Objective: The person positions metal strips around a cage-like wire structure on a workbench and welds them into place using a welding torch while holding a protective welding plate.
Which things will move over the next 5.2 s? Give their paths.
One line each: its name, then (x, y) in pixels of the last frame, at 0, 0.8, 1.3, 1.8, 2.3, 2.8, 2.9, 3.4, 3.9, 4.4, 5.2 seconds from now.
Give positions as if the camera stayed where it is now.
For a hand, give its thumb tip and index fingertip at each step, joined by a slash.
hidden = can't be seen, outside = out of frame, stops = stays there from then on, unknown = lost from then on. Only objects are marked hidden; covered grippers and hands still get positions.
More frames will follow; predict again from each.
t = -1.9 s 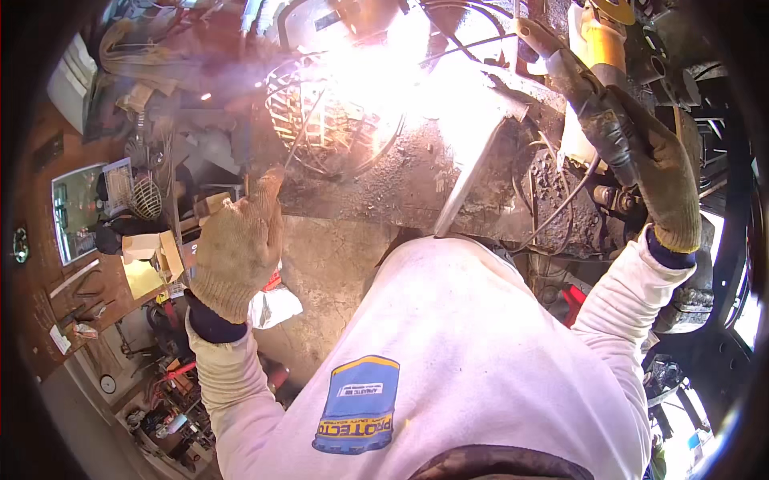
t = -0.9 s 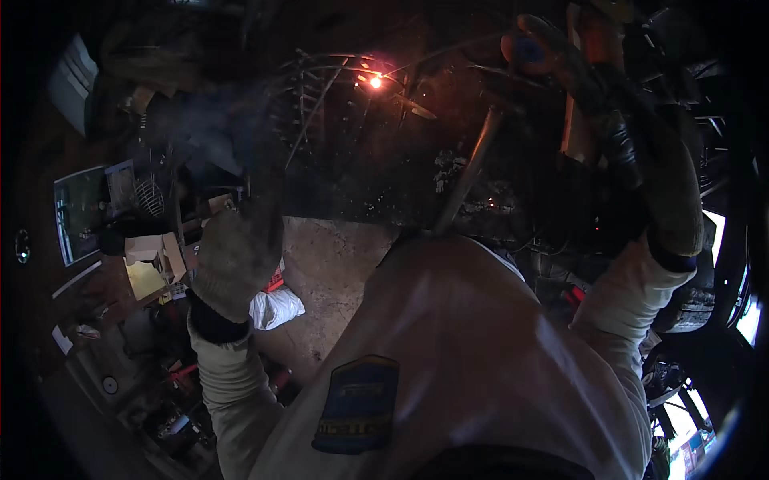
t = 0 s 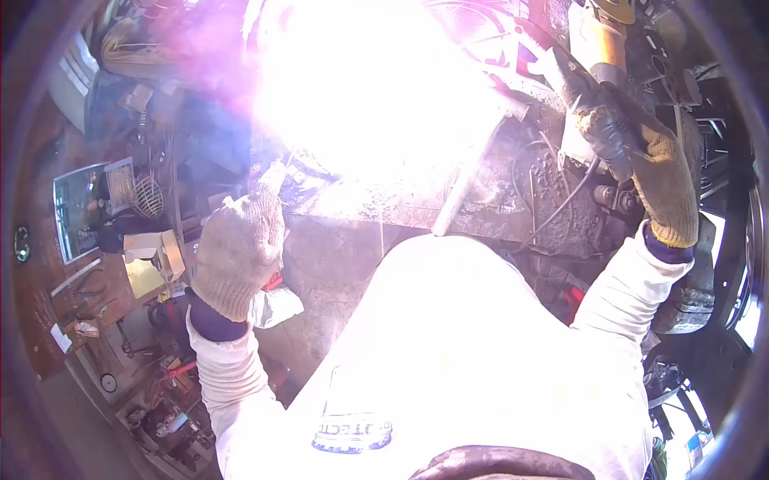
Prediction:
welding electrode holder: (591, 110) (630, 108) (635, 113) (626, 113) (616, 115) (613, 115) (614, 116) (620, 122) (625, 124) (599, 134) (259, 180)
thin metal rod: hidden (316, 110) (309, 136) (361, 132) (384, 117) (373, 119) (373, 116) (389, 118) (383, 115) (396, 136) (300, 90)
left hand: (268, 212)/(273, 179) (276, 210)/(274, 173) (259, 234)/(264, 193) (312, 242)/(325, 210) (349, 205)/(358, 171) (377, 203)/(384, 161) (382, 205)/(382, 171) (379, 212)/(372, 164) (348, 194)/(357, 178) (314, 237)/(341, 227) (289, 218)/(331, 195)
right hand: (615, 132)/(606, 92) (646, 151)/(654, 110) (651, 159)/(659, 117) (640, 162)/(649, 122) (636, 150)/(640, 113) (633, 150)/(636, 114) (634, 148)/(637, 112) (639, 155)/(642, 117) (643, 167)/(650, 134) (604, 208)/(621, 152) (286, 257)/(277, 199)

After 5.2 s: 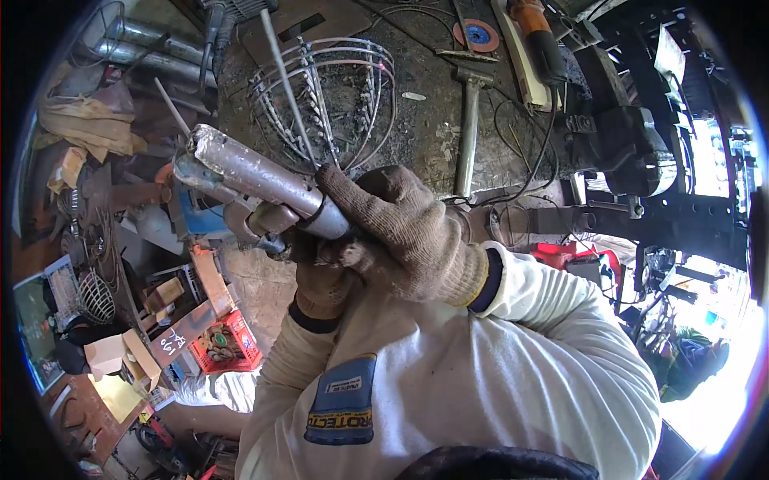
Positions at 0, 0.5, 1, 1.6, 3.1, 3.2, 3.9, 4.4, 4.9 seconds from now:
welding electrode holder: (267, 186) (270, 182) (279, 164) (267, 175) (273, 179) (279, 179) (531, 70) (577, 81) (571, 83)
thin metal rod: (290, 90) (261, 99) (253, 93) (257, 98) (273, 97) (278, 91) (477, 35) (348, 82) (359, 89)
metal-handled hammer: (469, 130) (471, 123) (467, 118) (429, 135) (467, 111) (471, 104) (482, 108) (490, 112) (490, 112)
left hand: (300, 235)/(334, 203) (300, 239)/(326, 197) (298, 207)/(327, 171) (282, 202)/(302, 170) (280, 205)/(311, 185) (294, 216)/(315, 187) (494, 147)/(471, 99) (313, 194)/(313, 150) (322, 208)/(325, 153)
right hand: (348, 252)/(332, 172) (464, 123)/(493, 104) (463, 139)/(468, 119) (433, 145)/(422, 122) (468, 125)/(464, 101) (472, 118)/(473, 97) (523, 140)/(522, 104) (583, 113)/(572, 89) (587, 111)/(565, 87)

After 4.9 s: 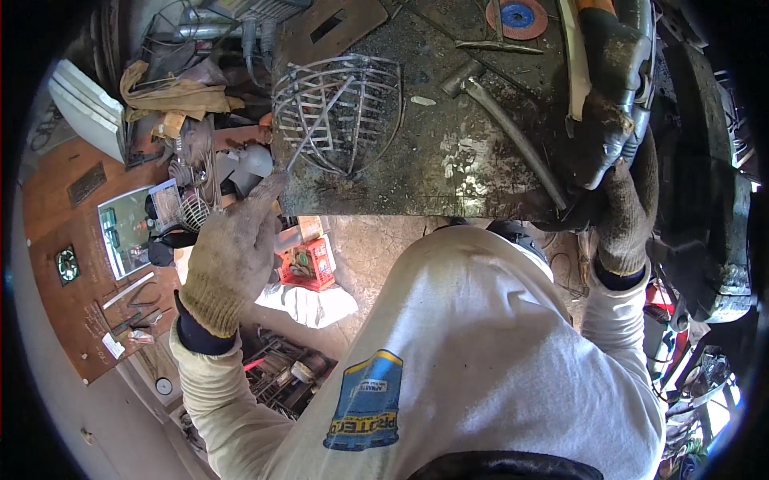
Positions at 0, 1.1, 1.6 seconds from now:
thin metal rod: (317, 124) (344, 111) (339, 107)
left hand: (268, 231)/(274, 193) (311, 230)/(308, 216) (315, 210)/(321, 167)
right hand: (622, 157)/(616, 105) (610, 155)/(606, 115) (636, 127)/(633, 89)

